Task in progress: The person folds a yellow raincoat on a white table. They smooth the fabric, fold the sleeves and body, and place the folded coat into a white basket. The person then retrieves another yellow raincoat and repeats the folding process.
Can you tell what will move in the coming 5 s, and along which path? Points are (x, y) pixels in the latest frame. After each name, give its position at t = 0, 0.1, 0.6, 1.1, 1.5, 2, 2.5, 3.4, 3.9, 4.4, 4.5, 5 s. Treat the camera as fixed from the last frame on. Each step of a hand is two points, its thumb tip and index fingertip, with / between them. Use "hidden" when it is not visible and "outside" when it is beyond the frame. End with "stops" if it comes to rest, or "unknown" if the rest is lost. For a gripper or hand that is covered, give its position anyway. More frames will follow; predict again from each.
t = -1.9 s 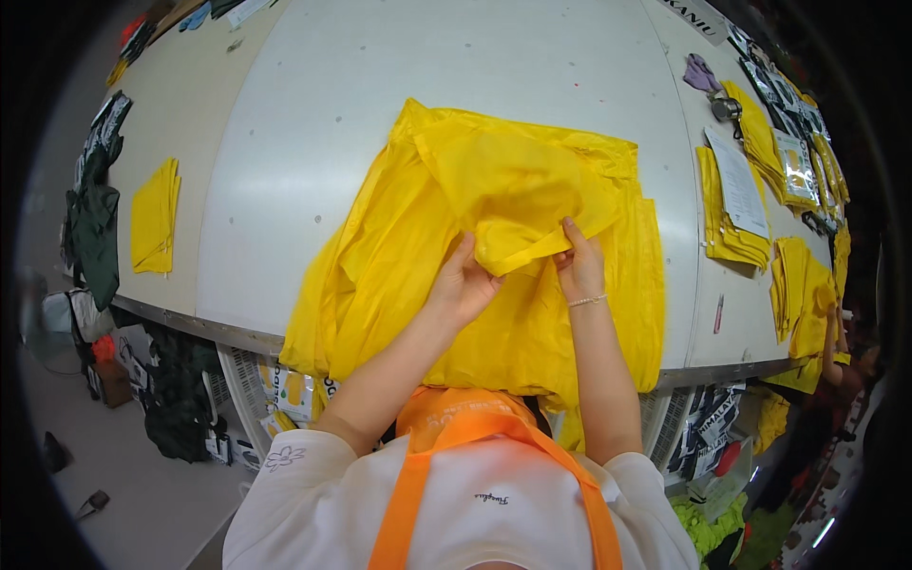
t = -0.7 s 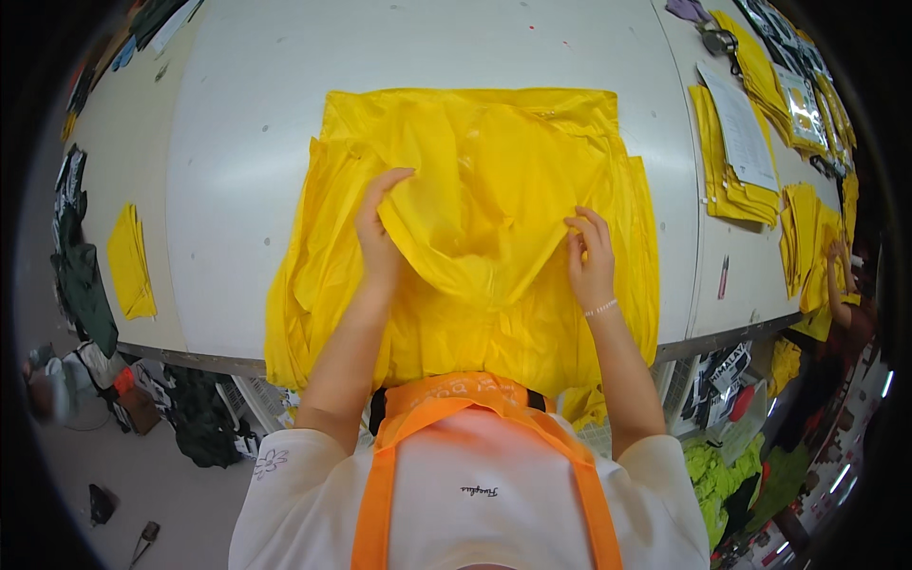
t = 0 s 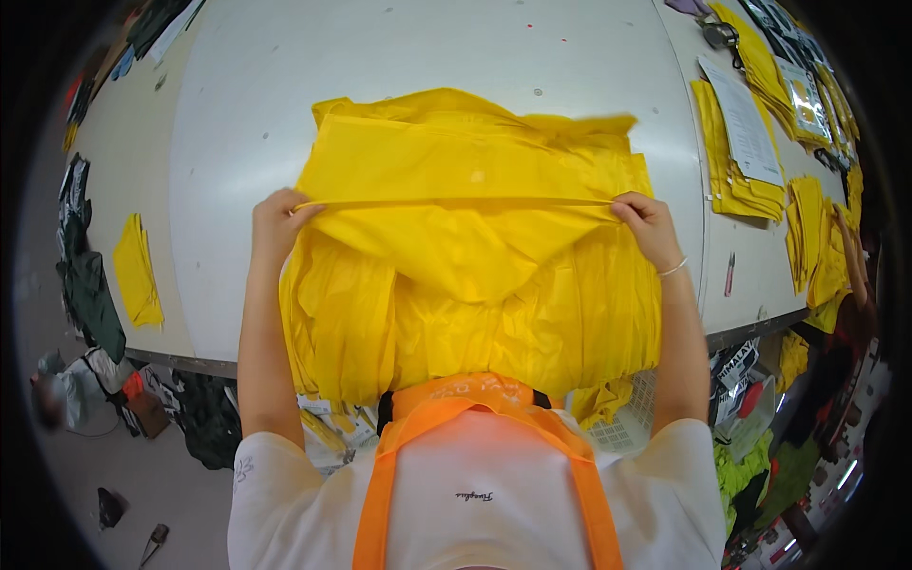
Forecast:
left hand: (311, 209)/(306, 201) (333, 176)/(313, 175) (470, 310)/(476, 302) (377, 170)/(356, 143) (358, 167)/(355, 158) (481, 214)/(493, 195) (475, 204)/(479, 191) (472, 225)/(476, 209) (475, 208)/(479, 187) (469, 182)/(467, 159) (468, 174)/(464, 154) (443, 117)/(439, 108)
right hand: (614, 204)/(614, 209) (617, 191)/(620, 199) (642, 179)/(643, 176) (466, 313)/(458, 276) (600, 191)/(602, 184) (491, 258)/(490, 220) (491, 220)/(508, 229) (489, 202)/(495, 189) (488, 180)/(493, 179) (486, 163)/(496, 155) (484, 161)/(494, 146) (493, 138)/(501, 137)

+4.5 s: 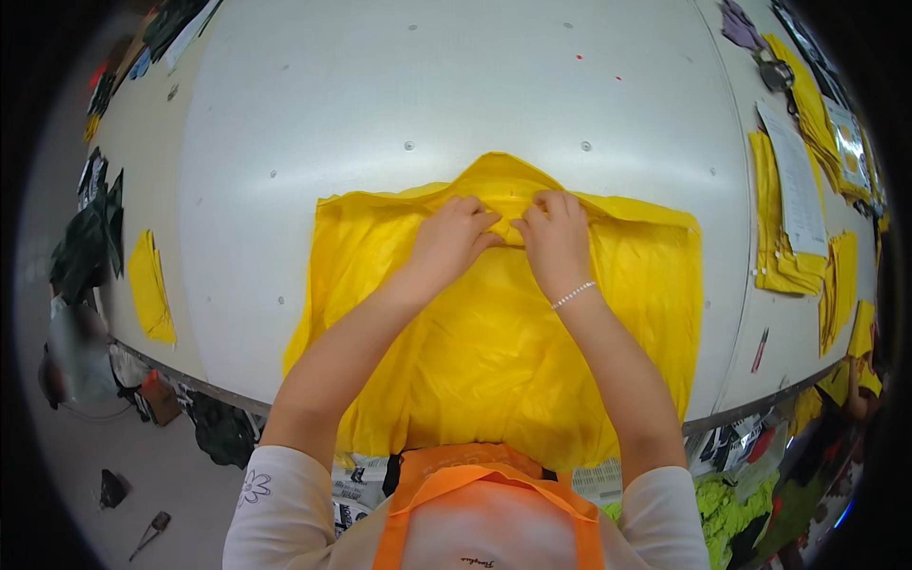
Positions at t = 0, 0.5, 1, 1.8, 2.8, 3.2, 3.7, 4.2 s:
yellow raincoat: (499, 313) (492, 309) (495, 305) (525, 306) (514, 312) (525, 306) (528, 307) (506, 323)
pink-handled thread snips: (760, 351) (760, 351) (760, 351) (760, 351) (760, 351) (760, 351) (761, 331) (761, 311)
left hand: (494, 243)/(492, 217) (469, 168)/(464, 157) (452, 145)/(449, 138) (598, 224)/(589, 173) (593, 169)/(584, 171) (531, 155)/(521, 157) (349, 218)/(309, 219) (366, 227)/(364, 229)
right hand: (514, 229)/(526, 211) (525, 200)/(535, 198) (514, 189)/(538, 182) (616, 186)/(615, 169) (620, 180)/(625, 175) (634, 174)/(636, 171) (748, 293)/(760, 284) (760, 308)/(762, 304)

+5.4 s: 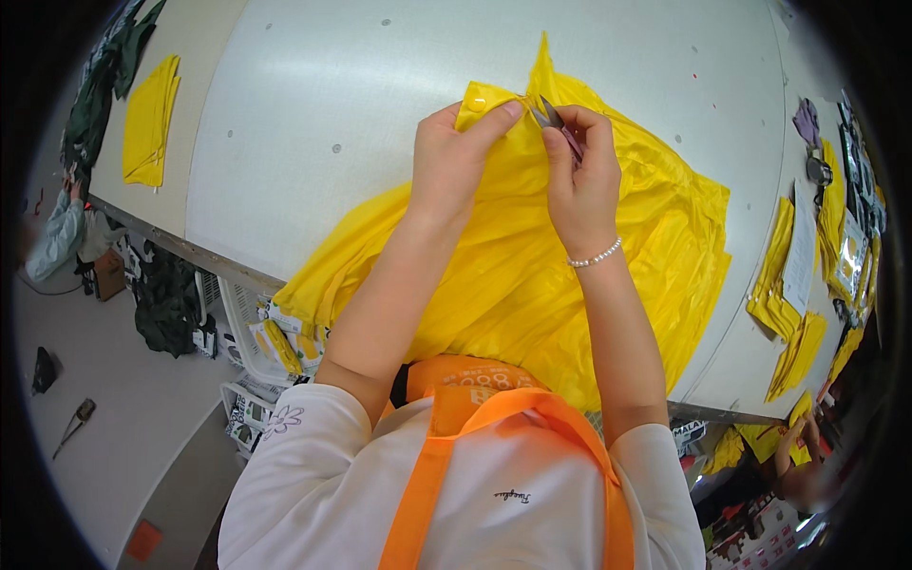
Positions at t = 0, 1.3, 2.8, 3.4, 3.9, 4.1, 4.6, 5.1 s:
yellow raincoat: (520, 256) (537, 252) (538, 264) (535, 275) stops
pink-handled thread snips: (561, 130) (639, 146) (724, 191) (743, 413) outside (698, 555) outside outside
left hand: (513, 102)/(518, 107) (516, 119)/(523, 119) (536, 166)/(547, 159) (540, 180)/(552, 178) (541, 180)/(555, 180) (542, 181)/(559, 183) (543, 185)/(559, 188) (547, 183)/(567, 185)
right hand: (544, 130)/(559, 117) (554, 152)/(575, 134) (584, 144)/(588, 141) (605, 189)/(627, 191) (611, 202)/(630, 196) (604, 201)/(623, 200) (603, 203)/(624, 206) (625, 210)/(645, 213)

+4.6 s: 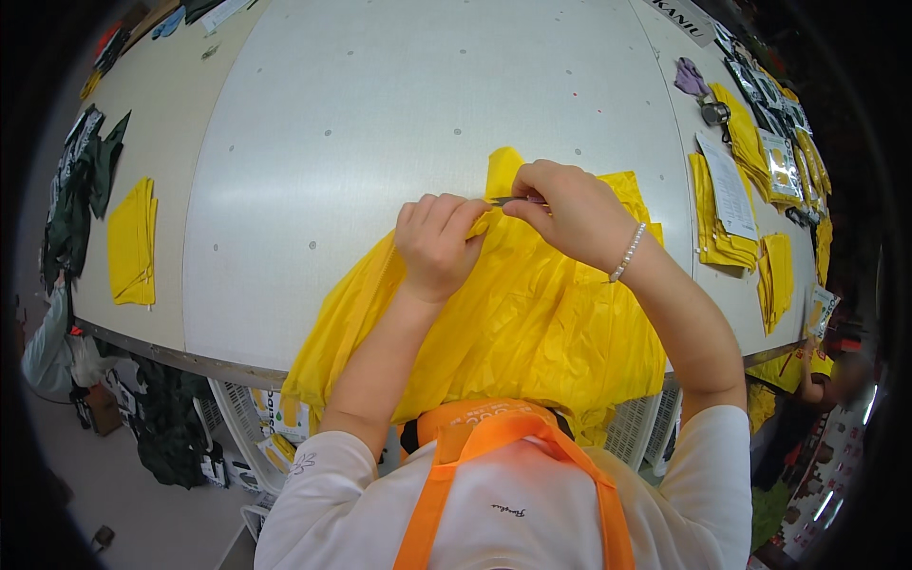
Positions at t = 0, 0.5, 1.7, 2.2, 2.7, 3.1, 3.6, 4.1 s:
yellow raincoat: (499, 306) (505, 308) (618, 253) (621, 245) (632, 241) (632, 241) (636, 239) (631, 245)
pink-handled thread snips: (516, 201) (532, 198) (654, 201) (661, 202) (657, 206) (658, 206) (659, 204) (669, 216)
left hand: (472, 215)/(480, 210) (474, 213)/(486, 206) (637, 184)/(626, 186) (637, 182)/(628, 186) (647, 183)/(638, 188) stops
right hand: (512, 206)/(530, 204) (529, 204)/(547, 202) (644, 198)/(643, 195) (658, 196)/(652, 197) (655, 204)/(655, 205) (657, 205)/(657, 205) (654, 202)/(656, 198) (664, 209)/(659, 208)

